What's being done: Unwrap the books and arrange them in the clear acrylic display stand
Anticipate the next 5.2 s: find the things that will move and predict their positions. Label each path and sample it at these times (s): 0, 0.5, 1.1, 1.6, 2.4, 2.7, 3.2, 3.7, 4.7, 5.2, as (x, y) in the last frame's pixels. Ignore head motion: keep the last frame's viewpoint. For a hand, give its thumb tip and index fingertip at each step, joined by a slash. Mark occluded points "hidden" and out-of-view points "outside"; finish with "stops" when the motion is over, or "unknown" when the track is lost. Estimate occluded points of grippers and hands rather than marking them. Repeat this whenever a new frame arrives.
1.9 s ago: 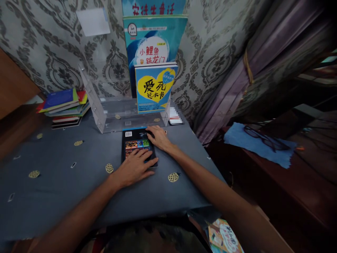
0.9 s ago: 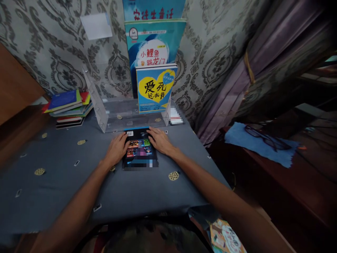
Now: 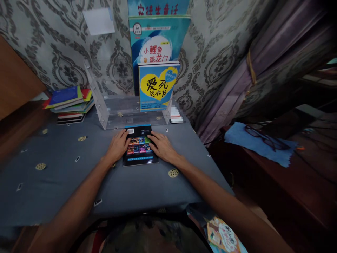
blue and black book with Earth cover: (140, 145) (138, 144) (139, 145) (138, 145) (138, 145) (139, 146) (141, 149) (137, 152) (137, 139) (137, 138)
left hand: (129, 138)/(130, 132) (128, 138)/(130, 133) (128, 137)/(129, 136) (128, 137)/(130, 135) (130, 136)/(130, 129) (129, 137)/(129, 132) (126, 137)/(122, 142) (124, 146)/(118, 146) (128, 136)/(125, 135) (128, 135)/(127, 135)
right hand: (149, 143)/(146, 136) (154, 161)/(149, 152) (156, 169)/(153, 166) (156, 170)/(153, 165) (155, 173)/(152, 169) (158, 172)/(153, 165) (162, 157)/(158, 148) (155, 160)/(152, 150) (148, 138)/(146, 133) (143, 135)/(140, 130)

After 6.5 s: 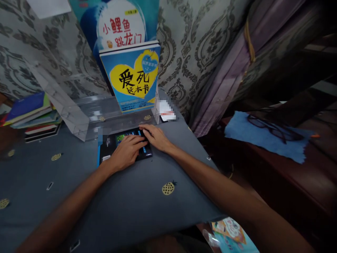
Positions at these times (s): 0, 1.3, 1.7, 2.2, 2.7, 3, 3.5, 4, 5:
blue and black book with Earth cover: (125, 147) (121, 149) (121, 149) (121, 149) (125, 150) (115, 137) (135, 153) (137, 156) (137, 156)
left hand: (138, 147)/(148, 143) (140, 160)/(139, 148) (139, 159)/(138, 150) (131, 157)/(137, 150) (120, 155)/(129, 149) (88, 129)/(99, 133) (116, 143)/(117, 136) (122, 148)/(123, 140) (122, 148)/(123, 140)
right hand: (143, 130)/(137, 127) (145, 149)/(139, 146) (147, 154)/(139, 148) (147, 149)/(140, 144) (148, 142)/(146, 138) (136, 142)/(137, 143) (140, 146)/(148, 149) (149, 143)/(154, 147) (143, 140)/(139, 134)

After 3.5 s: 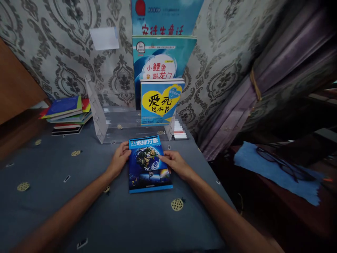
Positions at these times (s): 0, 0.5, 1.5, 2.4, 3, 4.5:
left hand: (132, 150)/(132, 144) (135, 156)/(137, 148) (135, 156)/(136, 148) (135, 155)/(136, 147) (135, 155)/(137, 148) (157, 198)/(164, 192)
right hand: (156, 157)/(160, 161) (161, 156)/(165, 161) (156, 152)/(152, 146) (155, 151)/(152, 145) (166, 165)/(158, 160) (174, 180)/(165, 177)

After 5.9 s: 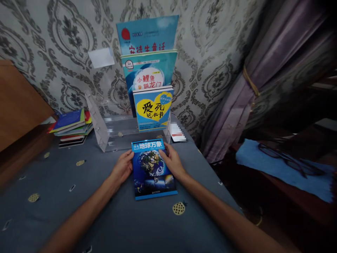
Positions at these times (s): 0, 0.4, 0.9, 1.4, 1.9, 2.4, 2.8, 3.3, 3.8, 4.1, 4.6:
blue and black book with Earth cover: (152, 168) (150, 163) (151, 165) (150, 167) (150, 166) (142, 156) (139, 154) (141, 152) (142, 151) (143, 156) (144, 154)
left hand: (137, 152)/(138, 150) (135, 146)/(138, 143) (141, 166)/(145, 155) (142, 177)/(150, 165) (141, 176)/(149, 165) (136, 166)/(141, 157) (135, 162)/(138, 155) (138, 162)/(140, 157) (136, 162)/(138, 154) stops
right hand: (157, 150)/(157, 144) (160, 146)/(156, 146) (160, 146)/(156, 147) (158, 147)/(154, 149) (157, 148)/(154, 151) (155, 157)/(153, 155) (156, 155)/(154, 155) (154, 155)/(152, 154) (154, 155)/(151, 153) (155, 156)/(153, 157) (155, 157)/(154, 158)

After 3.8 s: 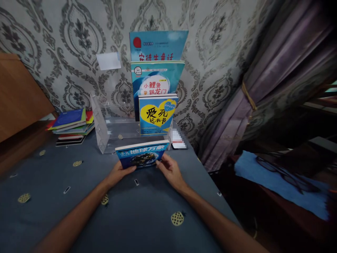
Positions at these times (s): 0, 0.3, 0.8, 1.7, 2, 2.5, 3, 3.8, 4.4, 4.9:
blue and black book with Earth cover: (143, 156) (143, 161) (145, 159) (146, 174) (142, 164) (145, 145) (144, 139) (146, 141) (151, 139) (153, 126)
left hand: (137, 166)/(138, 159) (138, 169)/(138, 159) (138, 167)/(138, 158) (134, 161)/(141, 158) (139, 163)/(141, 158) (135, 145)/(133, 140) (133, 138)/(128, 137) (132, 139)/(130, 143) (137, 138)/(135, 140) (137, 126)/(137, 126)
right hand: (156, 161)/(152, 159) (156, 162)/(154, 163) (156, 162)/(154, 163) (156, 167)/(153, 160) (161, 163)/(156, 153) (162, 147)/(159, 141) (159, 130)/(158, 130) (163, 136)/(161, 136) (168, 135)/(165, 135) (173, 123)/(168, 121)

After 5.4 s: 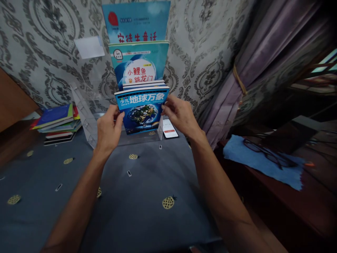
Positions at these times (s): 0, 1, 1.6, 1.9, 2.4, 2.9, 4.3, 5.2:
blue and black book with Earth cover: (143, 111) (149, 118) (146, 119) (146, 119) (146, 120) (151, 121) (166, 111) (152, 120)
left hand: (124, 113)/(125, 110) (131, 118)/(133, 119) (130, 122)/(130, 123) (130, 123)/(130, 124) (130, 124)/(131, 126) (132, 124)/(131, 126) (138, 128)/(126, 123) (126, 138)/(122, 126)
right hand: (163, 107)/(157, 105) (164, 115)/(161, 115) (162, 115)/(159, 114) (162, 115)/(159, 116) (162, 115)/(159, 117) (168, 112)/(163, 113) (208, 67)/(203, 75) (185, 82)/(177, 86)

